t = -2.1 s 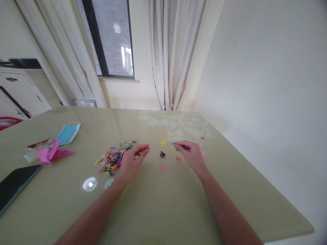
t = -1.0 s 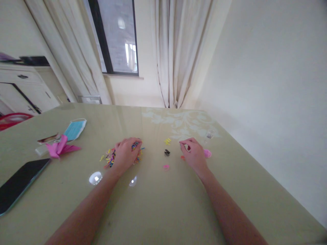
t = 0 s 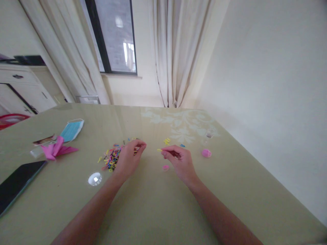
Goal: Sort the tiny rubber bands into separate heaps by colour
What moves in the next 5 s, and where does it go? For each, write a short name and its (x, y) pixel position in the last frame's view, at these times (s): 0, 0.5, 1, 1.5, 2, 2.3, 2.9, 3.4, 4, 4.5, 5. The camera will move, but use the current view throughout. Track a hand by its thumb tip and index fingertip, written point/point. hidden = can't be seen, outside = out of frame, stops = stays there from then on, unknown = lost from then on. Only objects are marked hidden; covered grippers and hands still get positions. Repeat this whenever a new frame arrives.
yellow rubber band: (160, 150) (164, 158) (171, 149) (168, 142) hidden hidden hidden hidden hidden hidden hidden
yellow rubber band: hidden hidden (143, 144) (143, 143) (142, 143) (150, 151) (166, 140) hidden hidden hidden hidden
blue rubber band: hidden hidden hidden hidden hidden hidden hidden hidden hidden (158, 155) (167, 156)
left hand: (146, 145)/(146, 146) (139, 145)/(143, 144) (145, 143)/(143, 142) (144, 144)/(144, 141) (143, 143)/(143, 142) (151, 150)/(149, 147) (165, 140)/(166, 140) (143, 152)/(141, 148) (147, 145)/(148, 147) (160, 154)/(158, 153) (150, 151)/(150, 151)
right hand: (162, 151)/(161, 151) (166, 161)/(166, 159) (172, 150)/(173, 148) (171, 142)/(168, 142) (171, 149)/(168, 149) (170, 150)/(167, 150) (174, 143)/(172, 143) (169, 148)/(166, 148) (167, 150)/(164, 149) (160, 154)/(159, 155) (169, 155)/(170, 154)

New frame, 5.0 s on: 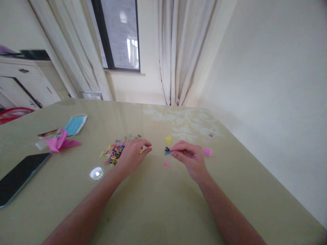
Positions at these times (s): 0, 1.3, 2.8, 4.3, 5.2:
blue rubber band: (168, 153) (184, 144) hidden hidden hidden
left hand: (151, 148)/(151, 148) (140, 142)/(138, 140) (137, 137)/(135, 140) (149, 144)/(150, 144) (143, 157)/(144, 159)
right hand: (170, 152)/(171, 151) (186, 142)/(184, 143) (186, 140)/(183, 142) (168, 160)/(169, 157) (164, 163)/(165, 165)

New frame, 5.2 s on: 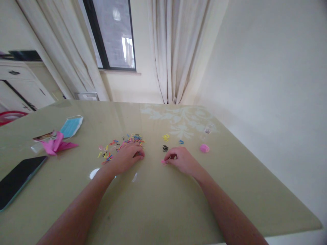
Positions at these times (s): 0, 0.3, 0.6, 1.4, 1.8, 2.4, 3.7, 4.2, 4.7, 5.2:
yellow rubber band: hidden hidden hidden (159, 153) (160, 152) (170, 146) hidden hidden hidden hidden
black rubber band: hidden hidden hidden hidden hidden hidden (153, 144) (160, 153) (167, 147) hidden
left hand: (142, 156)/(142, 157) (141, 156)/(140, 158) (145, 149)/(144, 152) (159, 152)/(158, 151) (159, 151)/(160, 154) (145, 148)/(145, 145) (149, 143)/(150, 142) (158, 155)/(157, 152) (148, 153)/(149, 149) (148, 148)/(150, 150)
right hand: (163, 161)/(164, 162) (168, 156)/(165, 156) (167, 151)/(164, 152) (159, 154)/(157, 153) (162, 151)/(161, 154) (173, 146)/(170, 149) (166, 145)/(162, 144) (161, 156)/(161, 151) (170, 145)/(168, 145) (170, 145)/(167, 146)

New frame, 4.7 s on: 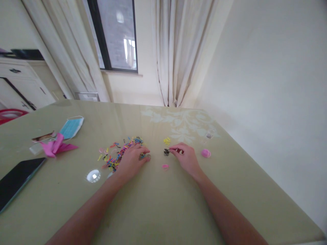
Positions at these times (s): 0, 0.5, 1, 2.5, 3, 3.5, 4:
black rubber band: hidden (152, 152) (158, 154) (151, 165) (165, 151) hidden hidden
blue rubber band: hidden hidden hidden hidden (154, 155) (155, 162) (165, 150)
left hand: (148, 157)/(149, 153) (149, 151)/(150, 153) (156, 156)/(155, 154) (140, 156)/(140, 159) (155, 155)/(152, 154) (155, 159)/(153, 158) (154, 152)/(154, 150)
right hand: (171, 149)/(169, 149) (171, 149)/(167, 149) (164, 157)/(162, 152) (154, 163)/(154, 164) (168, 151)/(165, 152) (163, 154)/(163, 152) (169, 150)/(168, 151)

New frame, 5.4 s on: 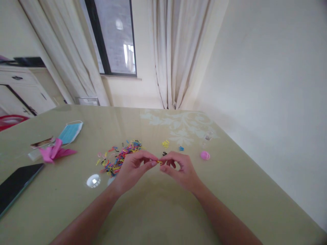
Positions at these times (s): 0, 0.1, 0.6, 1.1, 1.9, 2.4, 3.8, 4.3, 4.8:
yellow rubber band: (160, 162) (159, 163) (161, 160) (171, 144) hidden hidden hidden hidden hidden
yellow rubber band: hidden hidden hidden hidden (150, 152) (157, 159) hidden hidden hidden
left hand: (156, 162)/(157, 161) (157, 162)/(158, 161) (154, 158)/(155, 158) (144, 155)/(145, 155) (148, 148)/(148, 151) (156, 156)/(156, 157) (153, 155)/(154, 158) (142, 154)/(145, 152) (143, 154)/(145, 155)
right hand: (159, 166)/(159, 162) (159, 165)/(159, 164) (164, 163)/(160, 163) (172, 144)/(171, 148) (162, 154)/(160, 155) (160, 159)/(159, 160) (166, 153)/(165, 154) (171, 149)/(168, 150) (173, 147)/(168, 144)

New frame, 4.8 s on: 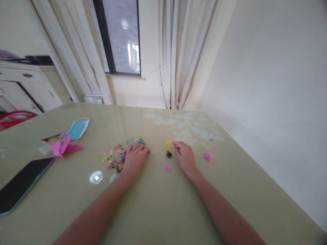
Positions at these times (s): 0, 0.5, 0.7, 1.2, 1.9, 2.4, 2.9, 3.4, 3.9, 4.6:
orange rubber band: hidden hidden hidden (158, 151) (168, 156) (185, 158) (184, 161) hidden hidden hidden
yellow rubber band: hidden hidden hidden hidden hidden hidden hidden (153, 151) (164, 160) (169, 154)
left hand: (147, 153)/(148, 154) (148, 150)/(149, 151) (149, 147)/(150, 149) (156, 151)/(156, 148) (150, 153)/(153, 150) (147, 152)/(148, 153) (146, 150)/(147, 152) (152, 147)/(152, 146) (164, 160)/(164, 159) (150, 149)/(153, 148)
right hand: (176, 147)/(171, 143) (178, 152)/(169, 147) (179, 153)/(168, 147) (165, 154)/(163, 149) (171, 155)/(170, 154) (187, 156)/(185, 158) (187, 156)/(186, 157) (170, 156)/(171, 156) (167, 162)/(166, 161) (171, 153)/(169, 156)

